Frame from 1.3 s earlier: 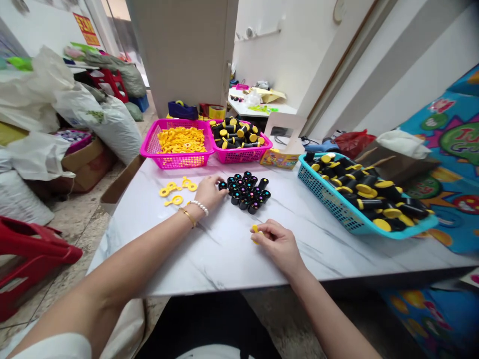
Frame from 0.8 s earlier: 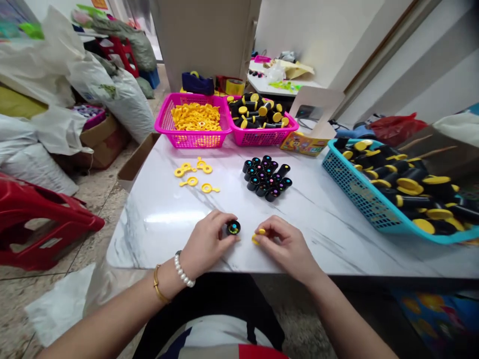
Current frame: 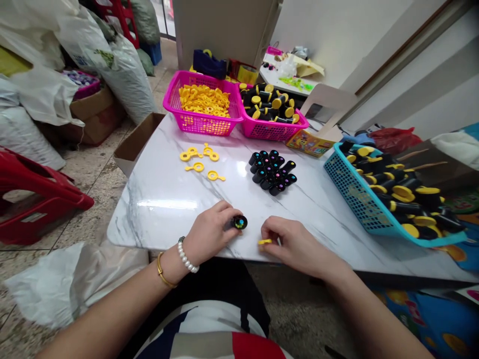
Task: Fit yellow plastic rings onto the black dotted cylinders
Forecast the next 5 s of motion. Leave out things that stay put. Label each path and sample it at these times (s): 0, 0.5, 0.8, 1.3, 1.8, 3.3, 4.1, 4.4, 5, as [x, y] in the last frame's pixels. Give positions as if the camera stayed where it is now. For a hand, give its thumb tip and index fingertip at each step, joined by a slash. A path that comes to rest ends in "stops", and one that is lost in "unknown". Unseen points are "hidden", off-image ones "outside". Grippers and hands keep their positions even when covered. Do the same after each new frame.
yellow plastic ring with tab: [264, 242] [241, 219] [240, 222] [242, 220] [242, 220] hidden hidden hidden hidden
yellow plastic ring with tab: [213, 176] [213, 176] [213, 176] [213, 176] [213, 176] [244, 201] [283, 223] [280, 224] [236, 218]
black dotted cylinder: hidden hidden hidden hidden hidden hidden [259, 177] [257, 179] [225, 212]
left hand: [239, 229]/[244, 218] [243, 229]/[243, 219] [246, 228]/[244, 228] [247, 230]/[244, 216] [243, 228]/[241, 223] [244, 197]/[238, 205] [263, 182]/[259, 172] [257, 182]/[254, 176] [235, 219]/[237, 209]
right hand: [263, 246]/[264, 244] [240, 211]/[238, 211] [240, 212]/[240, 214] [245, 210]/[244, 209] [240, 217]/[240, 211] [375, 170]/[358, 160] [283, 221]/[280, 209] [278, 222]/[276, 225] [240, 210]/[235, 210]

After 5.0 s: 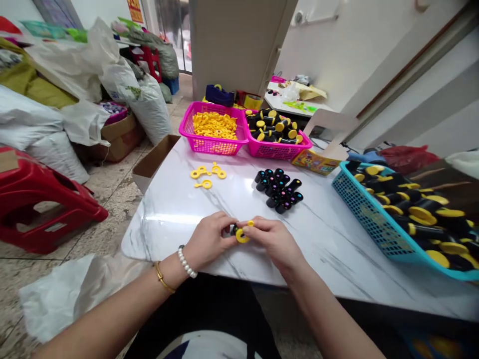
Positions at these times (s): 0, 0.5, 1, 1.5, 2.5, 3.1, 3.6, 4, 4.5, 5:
yellow plastic ring with tab: [207, 184] [207, 184] [207, 184] [207, 184] [209, 181] [279, 232] [283, 241] [250, 225] [241, 223] [243, 224]
black dotted cylinder: hidden hidden hidden hidden hidden [267, 182] [258, 190] [239, 224] [234, 222] [238, 223]
left hand: [242, 236]/[244, 227] [241, 238]/[243, 231] [242, 226]/[243, 232] [245, 240]/[248, 238] [202, 187]/[199, 188] [257, 199]/[255, 196] [255, 197]/[256, 190] [246, 234]/[248, 225] [244, 236]/[248, 231] [250, 228]/[244, 227]
right hand: [246, 228]/[242, 228] [238, 219]/[236, 220] [238, 219]/[234, 219] [239, 227]/[236, 224] [432, 180]/[439, 177] [274, 235]/[272, 236] [281, 238]/[279, 239] [250, 220]/[252, 223] [241, 217]/[248, 221] [244, 217]/[246, 221]

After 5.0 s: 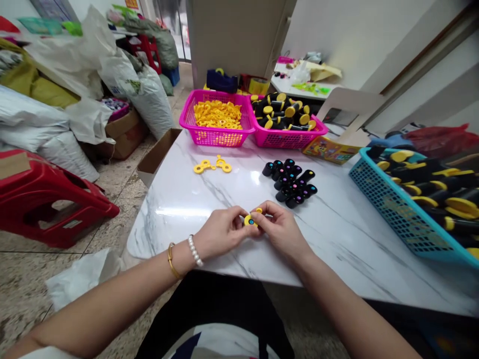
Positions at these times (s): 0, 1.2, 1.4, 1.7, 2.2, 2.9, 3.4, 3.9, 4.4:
yellow plastic ring with tab: [251, 221] hidden hidden [436, 191] [436, 191] [407, 197] hidden hidden hidden
black dotted cylinder: [245, 221] outside outside [431, 183] [431, 183] [396, 190] hidden hidden hidden
yellow plastic ring with tab: [198, 169] [198, 169] [202, 172] [223, 191] [274, 240] [368, 222] [449, 207] [350, 233] [263, 255]
black dotted cylinder: hidden [270, 165] [270, 165] [270, 165] [270, 165] [269, 169] [251, 222] [249, 230] [246, 240]
left hand: [258, 224]/[251, 222] [201, 172]/[198, 166] [205, 172]/[203, 171] [222, 188]/[221, 195] [281, 234]/[272, 251] [273, 174]/[266, 169] [252, 232]/[250, 221] [249, 234]/[255, 222] [245, 249]/[249, 236]
right hand: [251, 212]/[254, 216] [455, 173]/[472, 165] [446, 177]/[454, 172] [306, 223]/[301, 217] [285, 236]/[279, 234] [362, 196]/[367, 190] [443, 185]/[415, 179] [266, 269]/[253, 246] [272, 256]/[268, 231]

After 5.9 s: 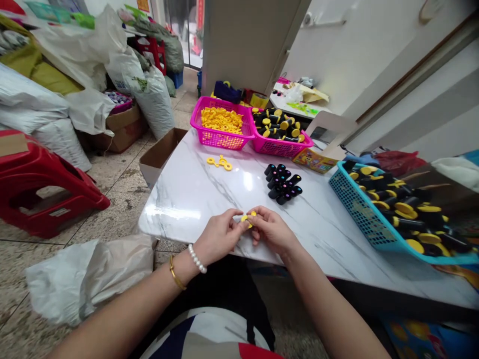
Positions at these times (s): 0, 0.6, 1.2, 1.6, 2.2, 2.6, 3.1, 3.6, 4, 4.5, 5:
yellow plastic ring with tab: [248, 219] [244, 221] [335, 193] [432, 178] hidden hidden hidden hidden hidden hidden hidden
black dotted cylinder: [242, 222] [241, 224] [330, 189] hidden hidden hidden hidden hidden hidden hidden hidden
yellow plastic ring with tab: [228, 167] [228, 167] [228, 167] [228, 167] [244, 196] [252, 219] [276, 239] [281, 234] [271, 229] [259, 222] [260, 221]
black dotted cylinder: hidden hidden hidden hidden hidden hidden hidden [274, 191] [258, 220] stops
yellow plastic ring with tab: [210, 161] [210, 161] [210, 161] [210, 161] [225, 188] [224, 186] stops
yellow plastic ring with tab: [222, 162] [222, 162] [222, 162] [222, 162] [234, 192] [240, 196] [234, 183] stops
left hand: [250, 221]/[249, 220] [247, 229]/[245, 224] [238, 228]/[241, 215] [222, 158]/[218, 152] [231, 189]/[234, 186] [237, 203]/[247, 200] [280, 198]/[272, 189] [281, 198]/[278, 189] [257, 227]/[262, 218] [264, 221]/[262, 225] [263, 218]/[265, 228]
right hand: [247, 216]/[249, 216] [241, 219]/[249, 218] [336, 195]/[334, 189] [422, 174]/[432, 177] [270, 235]/[265, 232] [256, 213]/[247, 208] [278, 239]/[280, 240] [286, 230]/[288, 232] [276, 222]/[278, 226] [259, 213]/[265, 217] [271, 206]/[264, 215]

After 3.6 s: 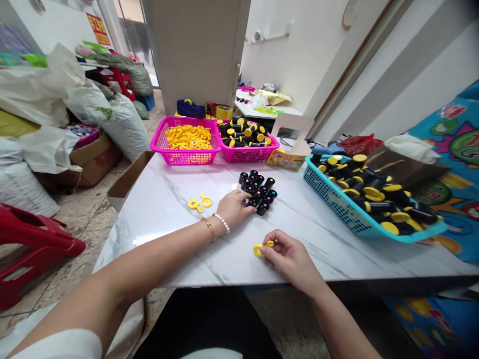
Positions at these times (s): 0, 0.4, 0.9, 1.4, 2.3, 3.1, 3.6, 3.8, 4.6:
yellow plastic ring with tab: [259, 249] [246, 247] [233, 241] [234, 240] [315, 182] hidden hidden hidden hidden
black dotted cylinder: [248, 202] [232, 241] [226, 242] [228, 244] [306, 182] hidden hidden hidden hidden
yellow plastic ring with tab: [193, 204] [193, 204] [193, 204] [193, 204] [194, 206] [248, 242] [270, 243] [276, 251] [242, 228]
black dotted cylinder: hidden hidden hidden hidden [263, 207] [263, 207] [263, 207] [258, 212] [232, 227]
left hand: [254, 208]/[251, 199] [232, 249]/[236, 236] [236, 241]/[236, 245] [234, 238]/[240, 247] [202, 217]/[199, 206] [251, 242]/[248, 256] [272, 216]/[262, 202] [262, 217]/[258, 210] [243, 234]/[241, 232]
right hand: [261, 246]/[265, 247] [247, 240]/[253, 242] [229, 233]/[238, 236] [240, 223]/[237, 234] [315, 185]/[313, 177] [252, 249]/[246, 238] [271, 253]/[267, 236] [279, 254]/[272, 244] [239, 220]/[246, 222]

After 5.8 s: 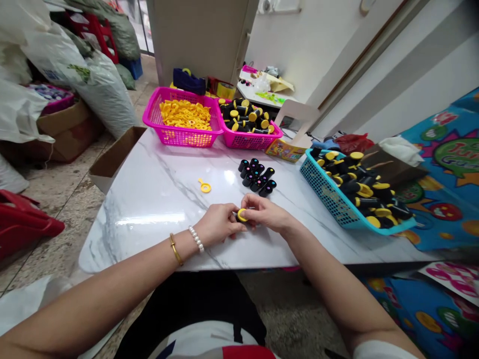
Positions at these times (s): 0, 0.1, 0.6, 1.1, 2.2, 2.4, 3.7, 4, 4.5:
yellow plastic ring with tab: [242, 215] [241, 217] [268, 209] hidden hidden hidden hidden hidden hidden
black dotted cylinder: [237, 216] [236, 218] [278, 208] hidden hidden hidden hidden hidden hidden
yellow plastic ring with tab: [206, 187] [206, 187] [206, 187] [202, 176] [255, 220] [255, 221] [222, 216] stops
black dotted cylinder: hidden hidden hidden [244, 165] [244, 165] [246, 165] [215, 217] [212, 224] [215, 220]
left hand: [248, 228]/[244, 221] [246, 226]/[243, 221] [218, 203]/[217, 194] [206, 179]/[204, 173] [240, 168]/[247, 152] [241, 169]/[246, 162] [226, 209]/[220, 227] [230, 230]/[226, 223] [229, 229]/[224, 227]
right hand: [240, 215]/[244, 211] [240, 215]/[243, 211] [267, 208]/[265, 204] [289, 199]/[285, 196] [259, 223]/[262, 222] [258, 221]/[260, 221] [221, 208]/[224, 212] [229, 206]/[223, 209] [222, 217]/[224, 212]

